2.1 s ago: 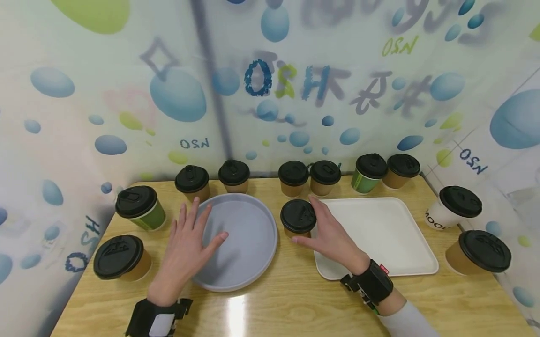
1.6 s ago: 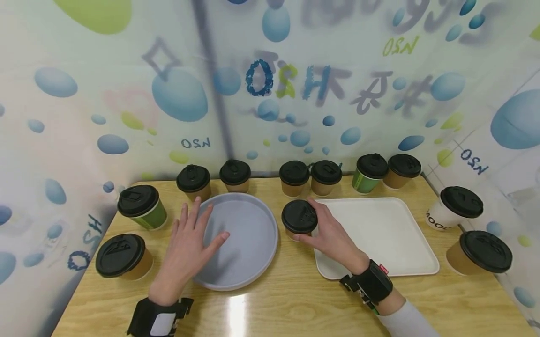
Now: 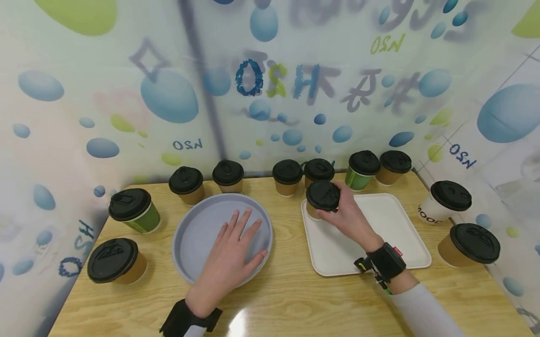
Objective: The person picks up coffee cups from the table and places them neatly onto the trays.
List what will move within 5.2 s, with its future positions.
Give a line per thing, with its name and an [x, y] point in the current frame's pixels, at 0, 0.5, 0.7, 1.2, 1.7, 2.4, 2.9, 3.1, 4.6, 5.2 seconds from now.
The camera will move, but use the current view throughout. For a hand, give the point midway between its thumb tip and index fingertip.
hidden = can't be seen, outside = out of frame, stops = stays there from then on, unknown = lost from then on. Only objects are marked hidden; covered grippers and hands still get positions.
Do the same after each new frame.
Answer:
small brown paper cup with black lid: [318, 171] [318, 171] [318, 171] [318, 171] [318, 171] [318, 171] [318, 171] [318, 171] [326, 172] [350, 180]
left hand: [259, 238] [261, 241] [278, 248] [314, 272] [311, 279] [304, 270] stops
right hand: [321, 197] [321, 198] [332, 199] [354, 201] [359, 200] [358, 183] [330, 179] [328, 178] [325, 174] [346, 183]

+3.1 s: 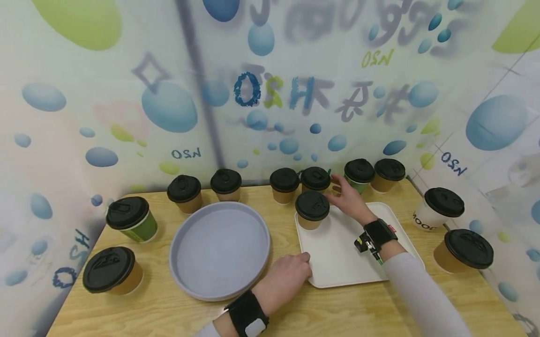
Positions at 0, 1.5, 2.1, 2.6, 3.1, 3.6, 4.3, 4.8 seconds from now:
small brown paper cup with black lid: [315, 180] [322, 179] [345, 186] [346, 204] stops
right hand: [325, 185] [321, 181] [342, 190] [342, 206] [342, 209] [346, 210] [377, 180] [366, 176]

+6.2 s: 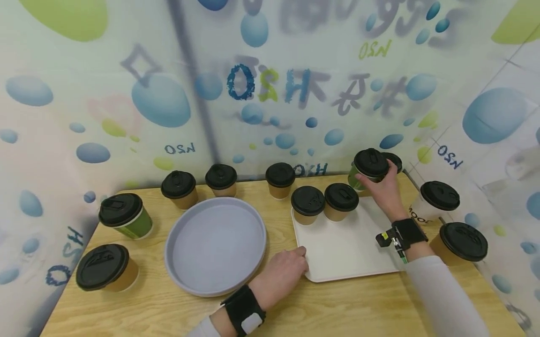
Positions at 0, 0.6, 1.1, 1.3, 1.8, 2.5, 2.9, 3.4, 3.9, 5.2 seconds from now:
green paper cup with black lid: [367, 169] [380, 175] [382, 192] [381, 195] [376, 199] [375, 199] [371, 199] stops
brown paper cup with black lid: [393, 163] [393, 163] [393, 163] [393, 163] [393, 163] [393, 163] [393, 163] [393, 163] [393, 163] [383, 166]
right hand: [369, 167] [382, 174] [381, 190] [381, 193] [377, 199] [375, 199] [392, 199] [398, 180] [391, 160] [384, 160]

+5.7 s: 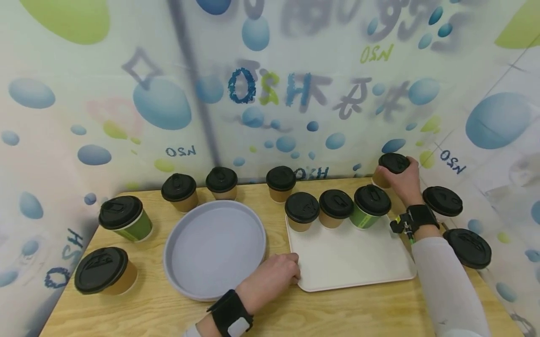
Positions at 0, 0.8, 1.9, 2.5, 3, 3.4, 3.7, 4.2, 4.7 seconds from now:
brown paper cup with black lid: [391, 169] [412, 153] [348, 220] [321, 239] [314, 244] stops
left hand: [294, 281] [293, 282] [294, 287] [291, 293] stops
right hand: [391, 161] [415, 145] [346, 215] [316, 233] [309, 240] [309, 241] [327, 231] [384, 208] [434, 202]

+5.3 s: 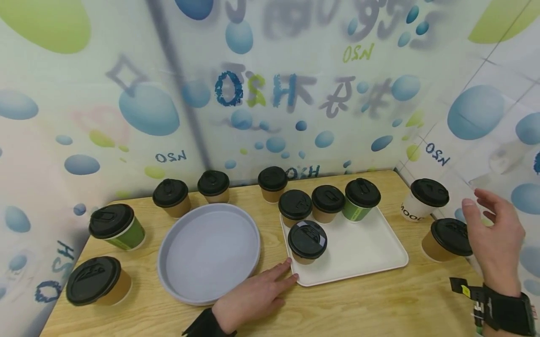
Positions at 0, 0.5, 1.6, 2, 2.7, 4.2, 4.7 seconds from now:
large brown paper cup with black lid: [445, 240] [445, 240] [445, 237] [421, 226] [366, 230] [342, 236] [341, 235]
right hand: [471, 197] [455, 208] [440, 220] [414, 213] [358, 223] [330, 232] [332, 231]

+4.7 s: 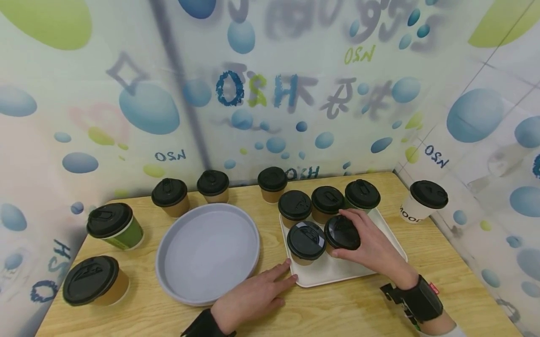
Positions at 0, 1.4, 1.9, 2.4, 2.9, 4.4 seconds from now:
white lettered paper cup with black lid: [424, 201] [424, 201] [422, 201] [421, 200] [426, 200] [385, 231]
right hand: [332, 232] [424, 183] [424, 185] [422, 188] [429, 188] [383, 220]

